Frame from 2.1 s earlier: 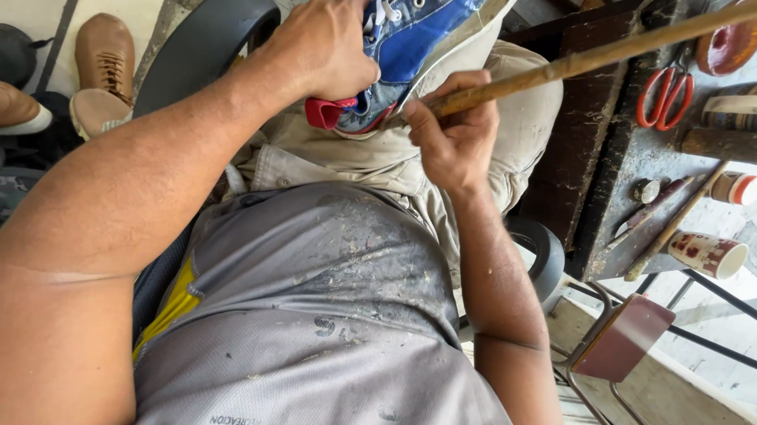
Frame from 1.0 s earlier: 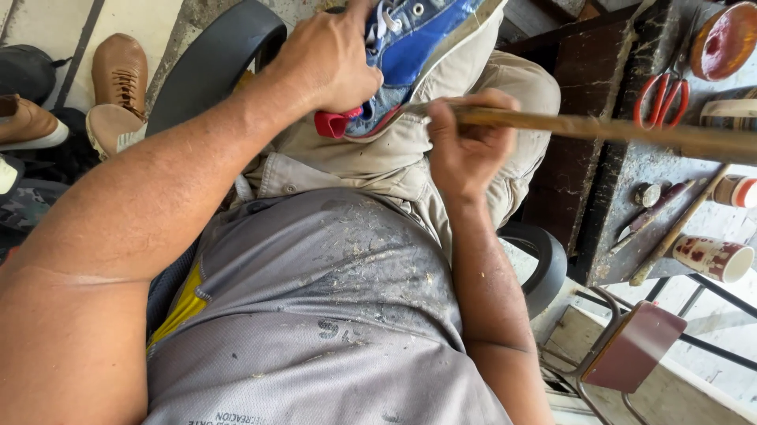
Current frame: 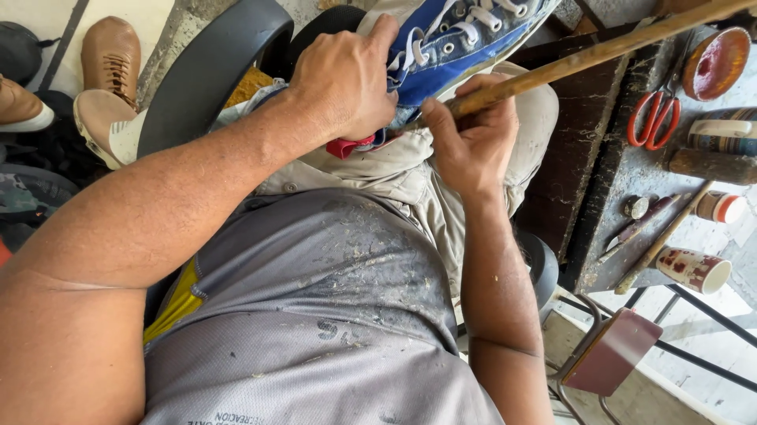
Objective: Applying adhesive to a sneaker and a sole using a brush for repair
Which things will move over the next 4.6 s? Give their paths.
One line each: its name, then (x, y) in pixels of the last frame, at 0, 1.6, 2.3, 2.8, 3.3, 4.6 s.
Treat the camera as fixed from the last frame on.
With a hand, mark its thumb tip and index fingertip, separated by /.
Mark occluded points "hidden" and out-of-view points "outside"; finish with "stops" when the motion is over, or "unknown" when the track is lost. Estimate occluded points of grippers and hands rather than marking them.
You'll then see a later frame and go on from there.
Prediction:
blue sneaker with loose white sole: (444, 50) (423, 70) (431, 62) (436, 57) (441, 69) (409, 51)
long wooden glue brush: (574, 64) (704, 206) (529, 184) (587, 201) (666, 265) (645, 227)
left hand: (391, 99)/(386, 42) (375, 98)/(408, 16) unknown
right hand: (426, 98)/(461, 94) (644, 168)/(630, 148) (484, 144)/(484, 140) (538, 169)/(547, 167) (632, 274)/(679, 262) (595, 200)/(609, 193)

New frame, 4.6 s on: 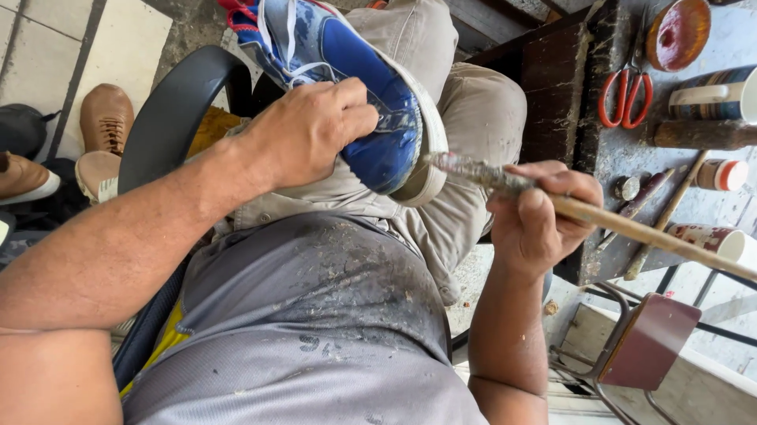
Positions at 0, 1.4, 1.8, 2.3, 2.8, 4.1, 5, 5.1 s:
blue sneaker with loose white sole: (343, 77) (373, 63) (404, 69) (404, 72) (402, 86) (362, 94) (368, 99) (369, 96)
long wooden glue brush: (585, 213) (564, 267) (537, 248) (518, 251) (605, 222) (566, 222) (584, 210) (552, 198)
left hand: (334, 114)/(343, 135) (349, 104)/(375, 96) (365, 80)/(413, 60) (369, 79)/(413, 68) (376, 104)/(401, 87) (345, 119)/(338, 144) (372, 138)/(339, 75) (370, 144)/(344, 69)
right hand: (533, 192)/(547, 184) (466, 230)/(484, 227) (462, 185)/(479, 187) (464, 180)/(479, 188) (546, 152)/(562, 157) (497, 169)/(505, 187) (492, 174)/(499, 162) (473, 163)/(475, 157)

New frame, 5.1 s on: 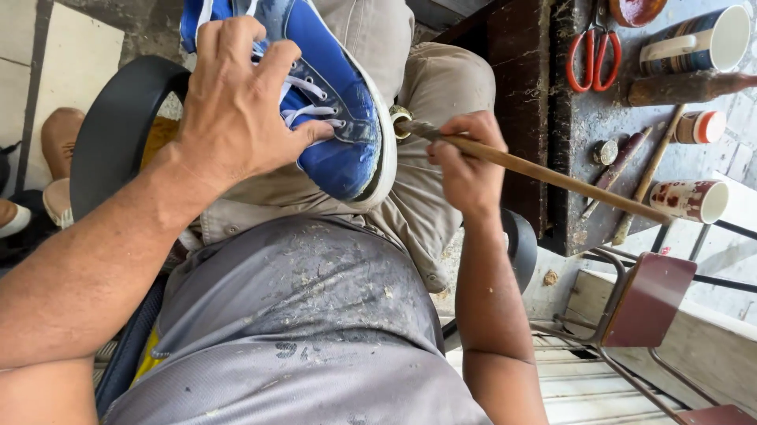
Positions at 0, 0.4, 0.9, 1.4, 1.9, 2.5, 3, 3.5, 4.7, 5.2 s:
blue sneaker with loose white sole: (322, 83) (321, 84) (314, 79) (312, 83) (313, 71) (326, 85) (335, 93) (338, 95) (308, 71) (293, 56)
long wooden glue brush: (526, 168) (530, 143) (592, 197) (550, 187) (558, 183) (549, 234) (561, 229) (572, 208) (595, 184) (434, 142)
left hand: (332, 134)/(288, 56) (278, 163)/(313, 117) (292, 146)/(310, 140) (299, 141)/(307, 151) (304, 136)/(307, 138) (338, 78)/(338, 68) (341, 61)/(335, 64) (331, 57)/(333, 57) (270, 45)/(285, 6) (230, 4)/outside
right hand: (443, 141)/(442, 134) (439, 123)/(445, 126) (554, 194)/(568, 180) (470, 182)/(478, 186) (483, 183)/(504, 179) (403, 154)/(421, 156) (420, 153)/(418, 165) (447, 122)/(451, 139) (495, 157)/(494, 143) (396, 127)/(398, 123)

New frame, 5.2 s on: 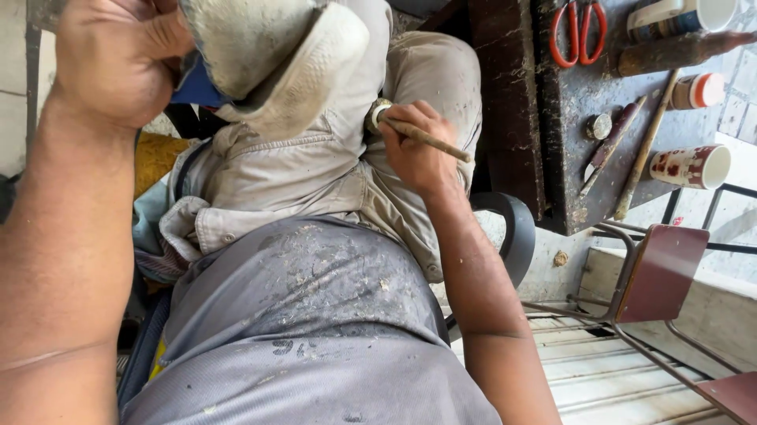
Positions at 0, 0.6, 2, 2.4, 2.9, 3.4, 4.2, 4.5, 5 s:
blue sneaker with loose white sole: (266, 65) (309, 101) (307, 91) (306, 91) (311, 110) (311, 120) (319, 109) (316, 96) (319, 95)
long wooden glue brush: (420, 135) (609, 143) (484, 219) (423, 214) (462, 164) (518, 158) (471, 204) (493, 219) (497, 200)
left hand: (197, 20)/outside (276, 55)/(282, 52) (323, 33)/(322, 38) (328, 29)/(323, 38) (341, 65)/(333, 69) (335, 82)/(328, 83) (303, 53)/(308, 53) (299, 52)/(308, 49) (313, 64)/(321, 54)
right hand: (380, 124)/(382, 120) (617, 157)/(625, 145) (392, 177)/(406, 189) (349, 175)/(356, 184) (383, 151)/(389, 153) (420, 149)/(431, 151) (423, 163)/(434, 184) (421, 173)/(433, 192) (436, 141)/(444, 161)

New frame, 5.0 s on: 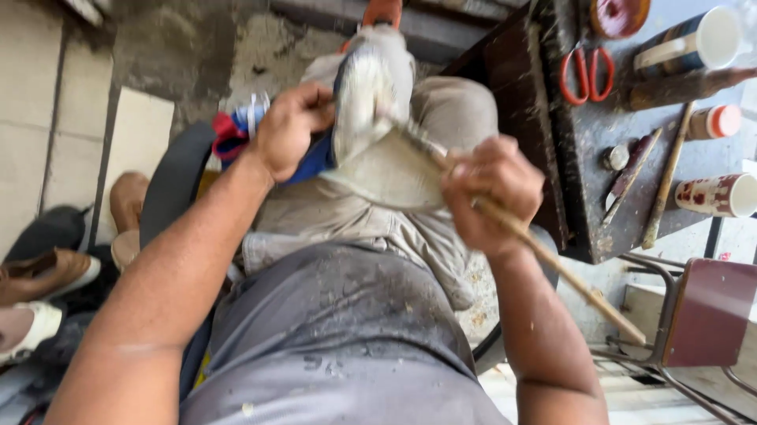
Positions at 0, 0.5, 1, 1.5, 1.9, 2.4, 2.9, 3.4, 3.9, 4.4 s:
blue sneaker with loose white sole: (349, 136) (342, 143) (334, 190) (333, 187) (337, 189) (333, 189) (334, 193) (337, 193) (344, 195) (341, 188)
long wooden glue brush: (509, 222) (609, 235) (507, 145) (424, 182) (517, 190) (547, 228) (546, 243) (555, 220) (536, 247) (528, 251)
left hand: (344, 110)/(351, 102) (320, 105)/(322, 99) (294, 158)/(320, 145) (296, 156)/(323, 141) (305, 153)/(324, 149) (318, 157)/(327, 156) (330, 155)/(328, 156) (334, 156)/(331, 157) (349, 160)/(346, 164) (340, 150)/(340, 158)
right hand: (451, 171)/(459, 188) (558, 174)/(571, 204) (434, 148)/(448, 151) (400, 161)/(402, 164) (482, 170)/(487, 178) (497, 207)/(510, 209) (470, 227)/(472, 243) (474, 200)/(485, 209) (405, 222)/(419, 229) (471, 210)/(476, 232)

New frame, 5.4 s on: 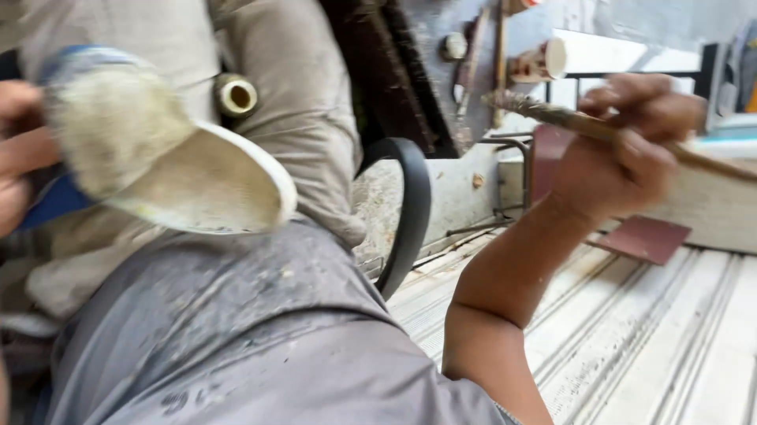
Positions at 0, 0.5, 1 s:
blue sneaker with loose white sole: (148, 153) (27, 20) outside
long wooden glue brush: (627, 138) (517, 27) (463, 81)
left hand: (110, 120)/(95, 129) outside outside
right hand: (626, 131)/(643, 124) (482, 32)/(496, 51) (479, 57)/(503, 37)

